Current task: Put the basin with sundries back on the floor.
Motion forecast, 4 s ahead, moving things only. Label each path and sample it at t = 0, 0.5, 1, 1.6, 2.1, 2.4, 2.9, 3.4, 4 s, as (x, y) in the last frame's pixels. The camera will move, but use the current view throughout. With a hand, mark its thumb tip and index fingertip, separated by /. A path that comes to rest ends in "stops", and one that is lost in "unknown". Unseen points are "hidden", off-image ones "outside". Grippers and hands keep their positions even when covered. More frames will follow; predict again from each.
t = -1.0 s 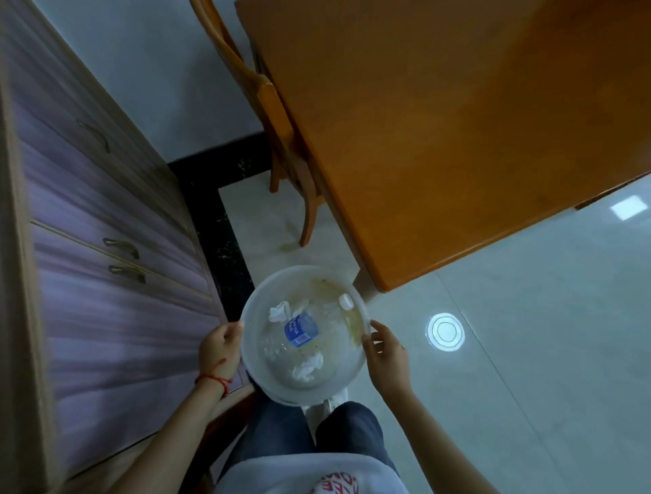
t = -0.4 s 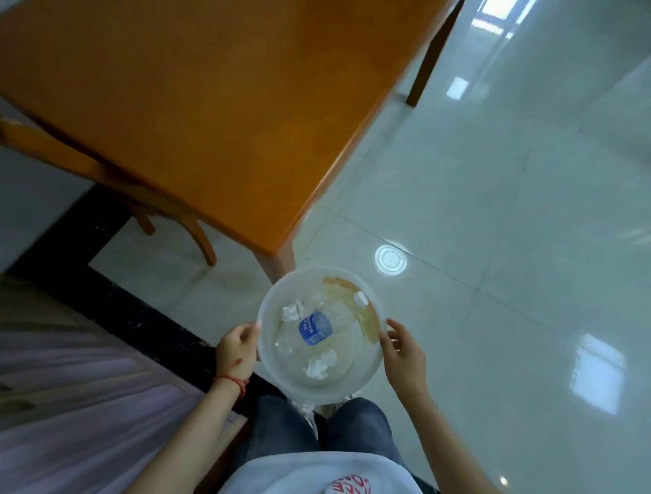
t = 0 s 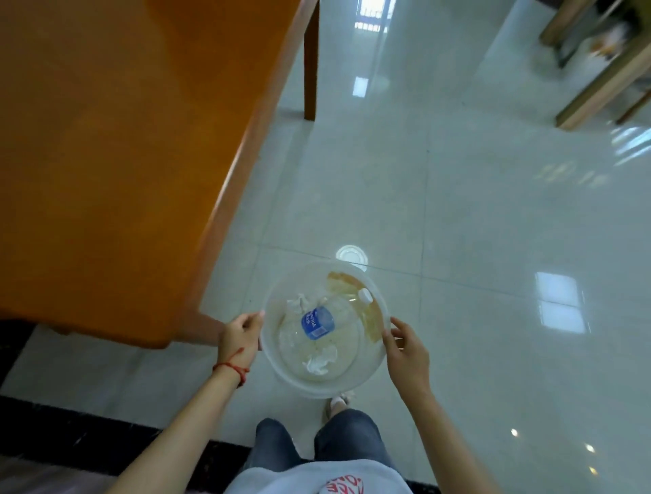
translucent plastic basin with bottle and tissues: (324, 329) (388, 205) (394, 83) (406, 17) (380, 10) (368, 27) (351, 87) (341, 109) (338, 106)
left hand: (263, 310)/(266, 322) (336, 186)/(337, 199) (350, 71)/(352, 77) (367, 12)/(369, 22) (348, 5)/(349, 15) (338, 23)/(339, 29) (327, 87)/(329, 90) (321, 108)/(320, 113) (321, 100)/(316, 105)
right hand: (383, 325)/(386, 317) (442, 204)/(442, 203) (438, 84)/(437, 88) (444, 8)/(441, 15) (412, 5)/(411, 9) (396, 23)/(397, 27) (373, 84)/(372, 84) (361, 108)/(361, 106) (359, 99)/(361, 101)

